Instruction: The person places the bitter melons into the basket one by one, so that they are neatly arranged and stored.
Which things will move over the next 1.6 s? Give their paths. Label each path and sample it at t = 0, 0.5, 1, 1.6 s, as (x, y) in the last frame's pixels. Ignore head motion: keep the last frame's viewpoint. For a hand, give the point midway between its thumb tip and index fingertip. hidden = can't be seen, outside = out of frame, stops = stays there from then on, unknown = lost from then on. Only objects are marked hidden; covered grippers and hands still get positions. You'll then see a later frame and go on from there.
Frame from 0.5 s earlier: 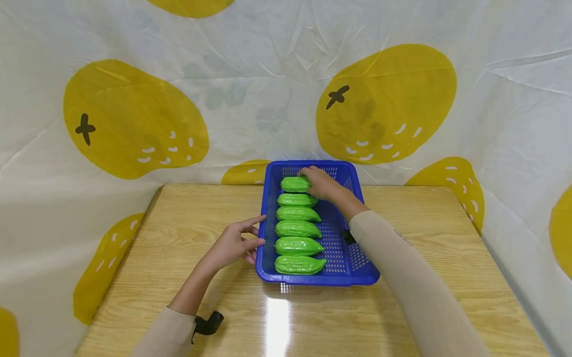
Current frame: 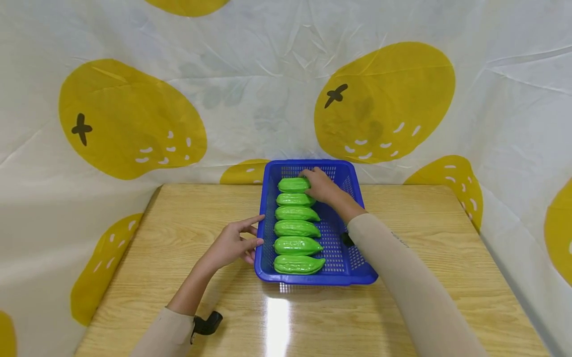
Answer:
left hand: (269, 230) (269, 230) (268, 230) (258, 217)
right hand: (308, 184) (310, 182) (317, 174) (332, 166)

